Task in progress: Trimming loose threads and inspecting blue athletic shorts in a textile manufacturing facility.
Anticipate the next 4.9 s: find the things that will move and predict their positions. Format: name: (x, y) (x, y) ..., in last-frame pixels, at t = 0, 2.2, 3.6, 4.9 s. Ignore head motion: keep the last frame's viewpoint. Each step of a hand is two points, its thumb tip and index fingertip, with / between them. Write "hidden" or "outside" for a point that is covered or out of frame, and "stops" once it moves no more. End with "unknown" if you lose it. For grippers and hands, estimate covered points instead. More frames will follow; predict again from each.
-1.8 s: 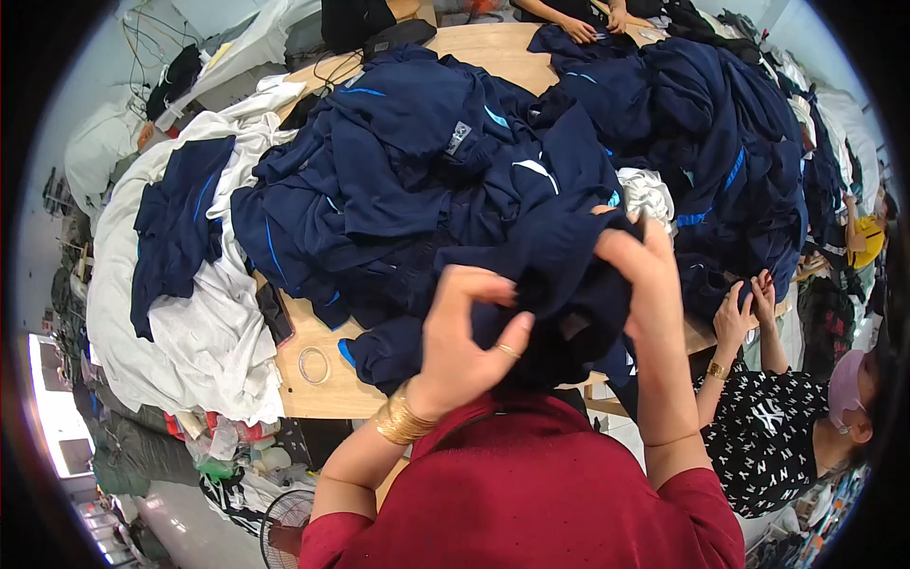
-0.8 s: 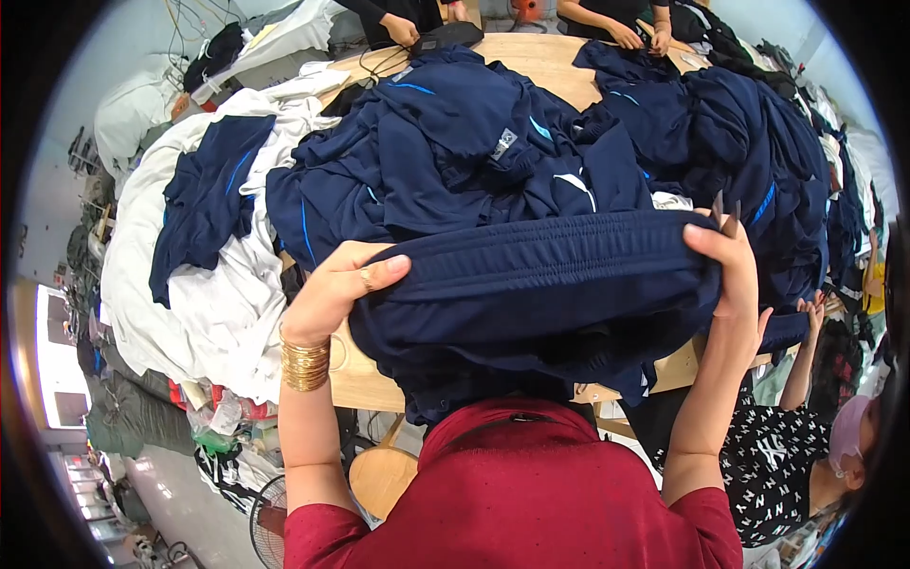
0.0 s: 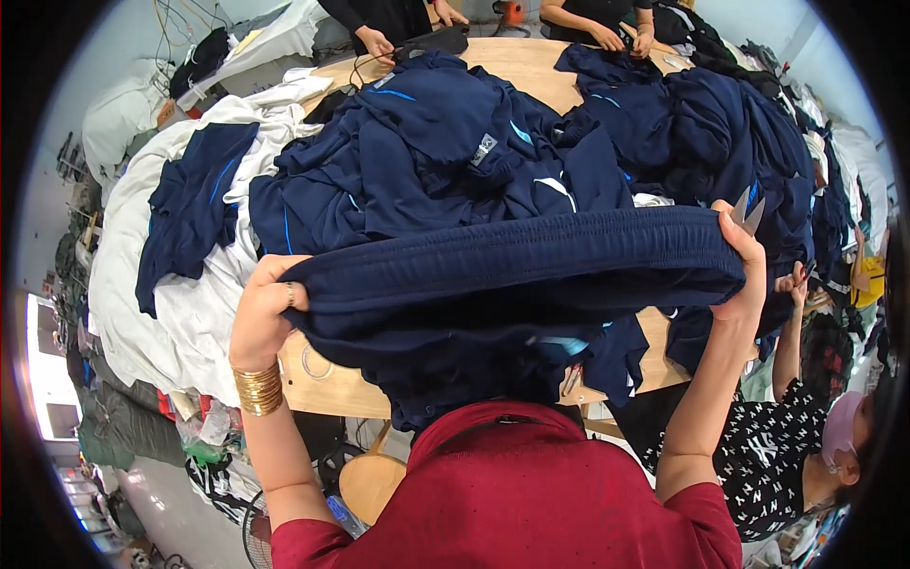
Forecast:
navy athletic shorts with light blue stripes: (512, 284) (490, 81) (469, 174) (463, 200)
left hand: (300, 293)/(328, 265) (153, 140)/(166, 73) (412, 265)/(434, 257) (314, 260)/(343, 235)
right hand: (726, 208)/(716, 212) (813, 100)/(826, 83) (596, 291)/(610, 276) (590, 302)/(600, 281)

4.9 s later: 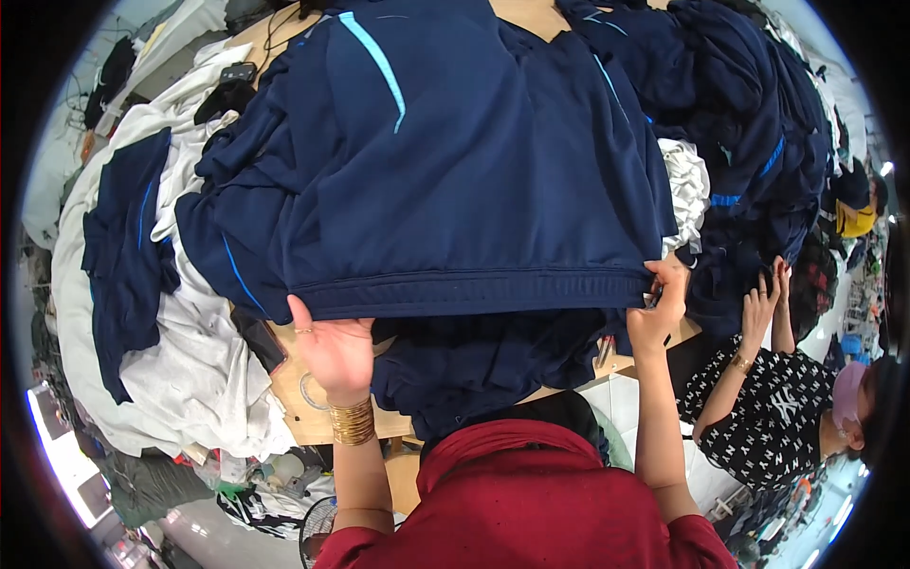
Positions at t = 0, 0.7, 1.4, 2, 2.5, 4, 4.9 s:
navy athletic shorts with light blue stripes: (476, 178) (484, 157) (555, 209) (566, 218) (557, 219) (525, 203) (443, 208)
blue-handled thread snips: hidden hidden hidden (719, 366) (704, 373) (666, 398) (579, 184)
left hand: (285, 304)/(312, 259) (549, 279)/(565, 273) (590, 342)/(588, 313) (603, 345)/(594, 337) (606, 355)/(595, 353) (457, 305)/(499, 281) (395, 364)/(389, 345)
right hand: (635, 282)/(651, 263) (626, 285)/(649, 272) (664, 317)/(663, 286) (658, 365)/(684, 327) (647, 367)/(673, 335) (625, 364)/(621, 340) (558, 175)/(548, 162)

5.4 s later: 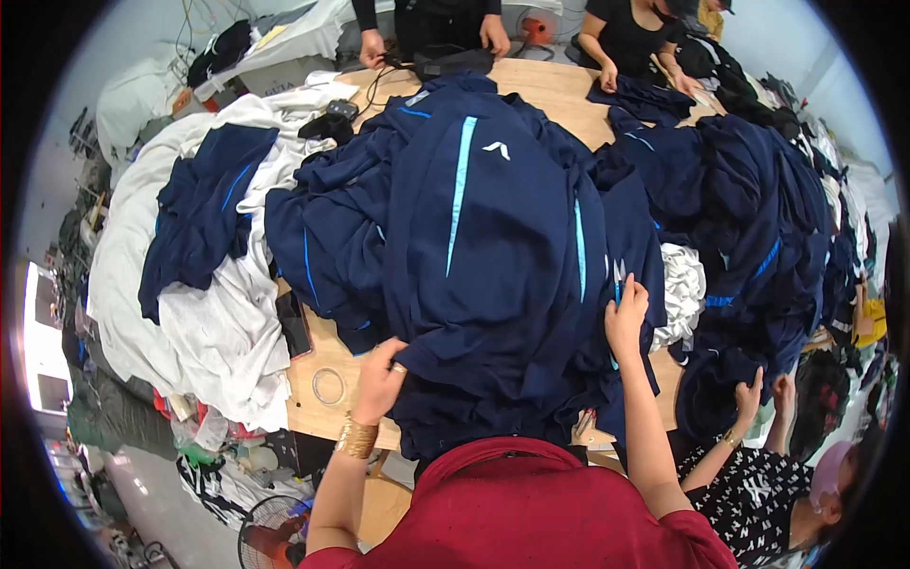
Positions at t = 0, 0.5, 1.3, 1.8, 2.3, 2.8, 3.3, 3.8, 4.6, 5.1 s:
navy athletic shorts with light blue stripes: (498, 263) (545, 343) (411, 273) (434, 394) (543, 388) (537, 369) (526, 352) (467, 47) (427, 82) (463, 273)
left hand: (407, 362)/(409, 351) (586, 505)/(582, 487) (469, 336)/(419, 299) (303, 347)/(325, 325) (529, 380)/(530, 357) (358, 335)/(366, 335) (302, 336)/(297, 266) outside unknown
right hand: (614, 303)/(633, 274) (482, 391)/(471, 375) (369, 505)/(332, 365) (560, 291)/(543, 279) (518, 365)/(512, 333) (772, 301)/(784, 292) (838, 280)/(842, 252) unknown

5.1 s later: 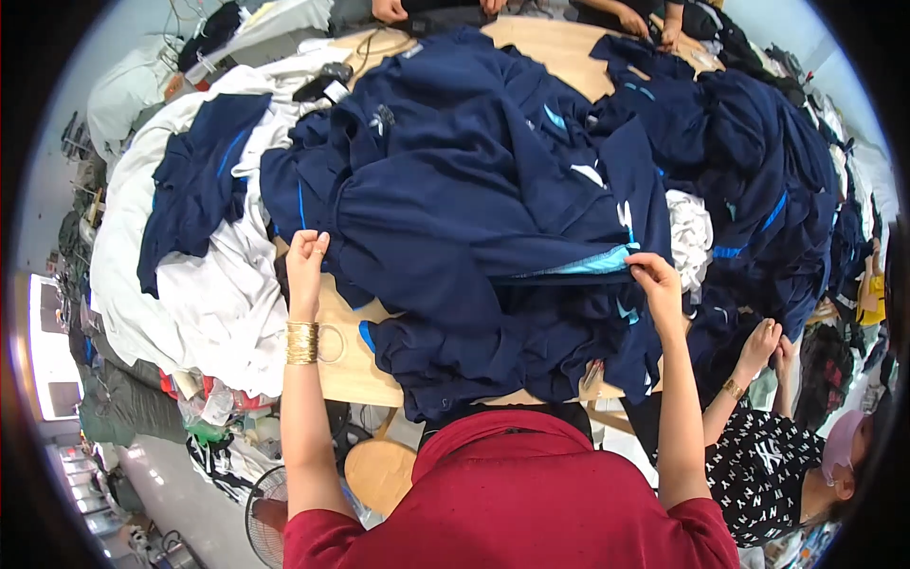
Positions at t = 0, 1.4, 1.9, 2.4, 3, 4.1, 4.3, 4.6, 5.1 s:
navy athletic shorts with light blue stripes: (462, 213) (493, 205) (487, 212) (483, 204) (484, 197) (490, 197) (488, 192) (487, 197) (485, 210)
blue-handled thread snips: (628, 228) (628, 228) (628, 228) (628, 228) (628, 228) (628, 228) (628, 228) (647, 247) (505, 289)
left hand: (323, 234)/(319, 236) (350, 240)/(338, 229) (349, 238)/(350, 240) (364, 242)/(365, 244) (352, 240)/(338, 233) (435, 281)/(435, 275) (431, 284)/(430, 278) (448, 284)/(450, 286) (470, 261)/(479, 259)
right hand: (636, 270)/(632, 260) (669, 167)/(677, 157) (622, 273)/(624, 278) (618, 261)/(619, 265) (626, 252)/(625, 261) (627, 231)/(642, 215) (624, 235)/(632, 223) (656, 241)/(658, 240) (499, 306)/(523, 280)

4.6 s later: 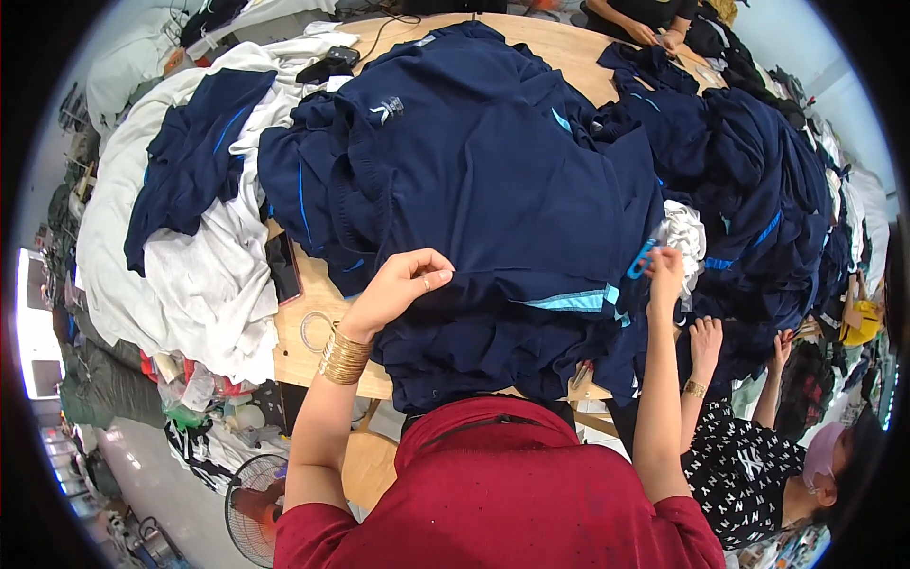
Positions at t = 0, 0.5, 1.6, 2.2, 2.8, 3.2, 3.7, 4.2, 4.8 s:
navy athletic shorts with light blue stripes: (491, 192) (492, 204) (483, 206) (483, 211) (481, 219) (470, 215) (470, 202) (474, 198) (486, 224)
blue-handled thread snips: (644, 253) (510, 273) (604, 229) (634, 227) (682, 272) (652, 277) (586, 91) (720, 103) (672, 148)
left hand: (448, 277)/(449, 279) (477, 255)/(485, 254) (434, 325)/(437, 315) (384, 254)/(385, 238) (342, 277)/(350, 264) (370, 304)/(341, 276) (332, 237)/(343, 224) (323, 230)/(338, 213) (304, 211)/(319, 203)
right hand: (652, 248)/(654, 246) (503, 303)/(529, 278) (609, 250)/(625, 249) (629, 236)/(630, 245) (673, 282)/(671, 287) (650, 285)/(651, 292) (577, 106)/(579, 112) (712, 110)/(709, 111) (646, 155)/(646, 167)

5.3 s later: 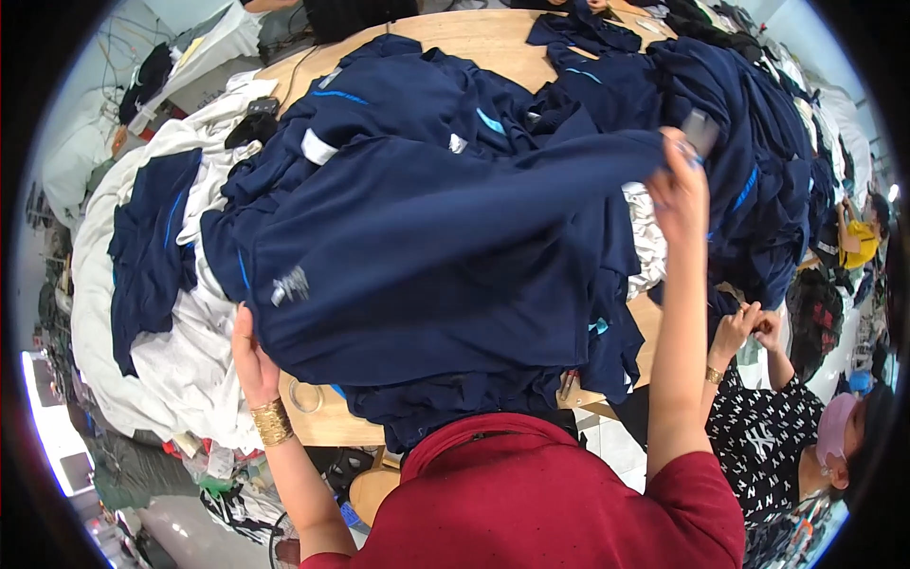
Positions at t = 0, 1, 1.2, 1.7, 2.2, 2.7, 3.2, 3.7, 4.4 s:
navy athletic shorts with light blue stripes: (434, 256) (442, 271) (439, 271) (321, 156) (443, 216) (452, 223) (456, 224) (435, 219) (431, 220)
blue-handled thread snips: (694, 142) (591, 171) (597, 162) (813, 99) (647, 255) (636, 219) (619, 201) (634, 222) (572, 212)
left hand: (249, 310)/(258, 292) (313, 341)/(319, 310) (306, 337)/(317, 308) unknown
right hand: (664, 142)/(656, 145) (568, 179)/(579, 191) (575, 169)/(583, 182) unknown

